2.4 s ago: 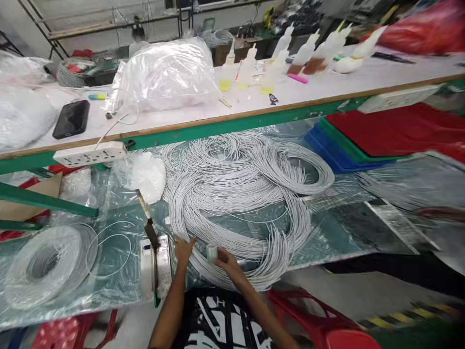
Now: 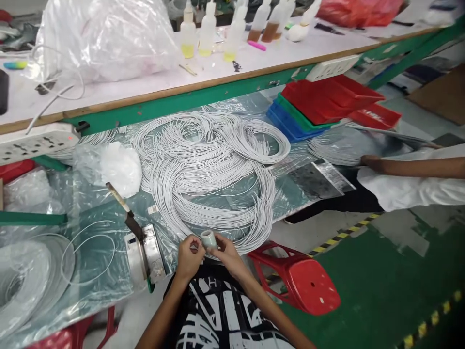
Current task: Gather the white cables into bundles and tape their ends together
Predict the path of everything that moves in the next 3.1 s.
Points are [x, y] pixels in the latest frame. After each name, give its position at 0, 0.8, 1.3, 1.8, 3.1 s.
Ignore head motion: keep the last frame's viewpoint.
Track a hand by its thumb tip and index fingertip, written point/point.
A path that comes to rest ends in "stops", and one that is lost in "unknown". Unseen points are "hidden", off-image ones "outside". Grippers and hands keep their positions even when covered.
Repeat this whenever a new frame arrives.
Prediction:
roll of clear tape: [209, 239] [211, 240] [200, 232] [193, 227] [193, 231]
left hand: [206, 245]/[201, 247] [204, 241]/[201, 249] [189, 246]/[186, 254] [182, 238]/[183, 243] [190, 240]/[185, 239]

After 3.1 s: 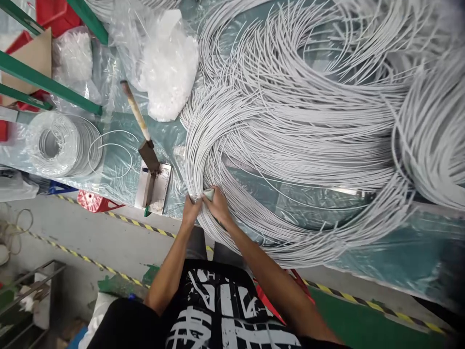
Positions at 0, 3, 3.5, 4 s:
roll of clear tape: [209, 194] hidden hidden [286, 210]
bundle of white cables: [196, 192] [181, 238] [189, 206] [194, 217]
right hand: [201, 194]/[207, 190] [200, 204]/[211, 209] unknown

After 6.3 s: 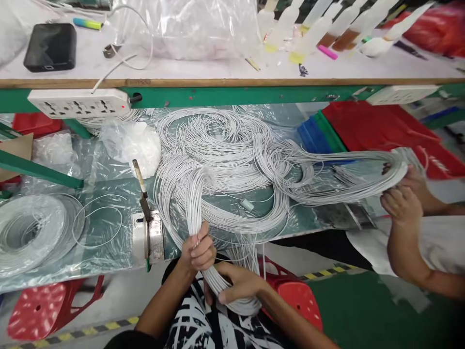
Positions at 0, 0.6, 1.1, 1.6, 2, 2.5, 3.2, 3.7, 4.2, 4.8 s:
bundle of white cables: [203, 262] [202, 243] [208, 240] [210, 240] [209, 239] [207, 237] [203, 240] [200, 242] [208, 248] [193, 250]
left hand: [193, 234]/[198, 238] [223, 208]/[211, 200] [217, 212]/[213, 196] [221, 208]/[213, 196] [221, 207]/[211, 198] [218, 197]/[200, 202] [213, 202]/[202, 200] [215, 204]/[202, 202] [205, 245]/[197, 251] [186, 245]/[176, 256]
right hand: [216, 308]/[214, 295] [209, 280]/[207, 274] [211, 262]/[205, 249] [221, 265]/[215, 261] [225, 261]/[214, 264] [224, 244]/[223, 251] [214, 242]/[217, 256] unknown

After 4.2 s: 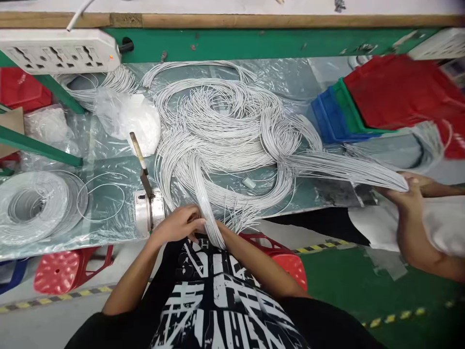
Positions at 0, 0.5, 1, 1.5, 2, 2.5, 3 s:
bundle of white cables: [209, 219] [194, 222] [195, 220] [195, 224] [201, 220] [202, 219] [206, 219]
left hand: [206, 216]/[198, 222] [187, 216]/[177, 225] [192, 208]/[188, 219] [201, 191]/[200, 196] [195, 202]/[204, 200] [213, 202]/[208, 209] unknown
right hand: [170, 208]/[172, 214] [191, 236]/[199, 233] [194, 234]/[194, 230] [202, 241]/[204, 236] [205, 241]/[212, 239] [207, 243]/[214, 240] [207, 246]/[214, 245]

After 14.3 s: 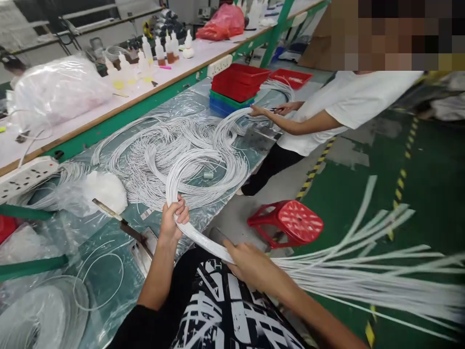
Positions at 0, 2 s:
left hand: [188, 201]/[180, 200] [164, 179]/[168, 189]

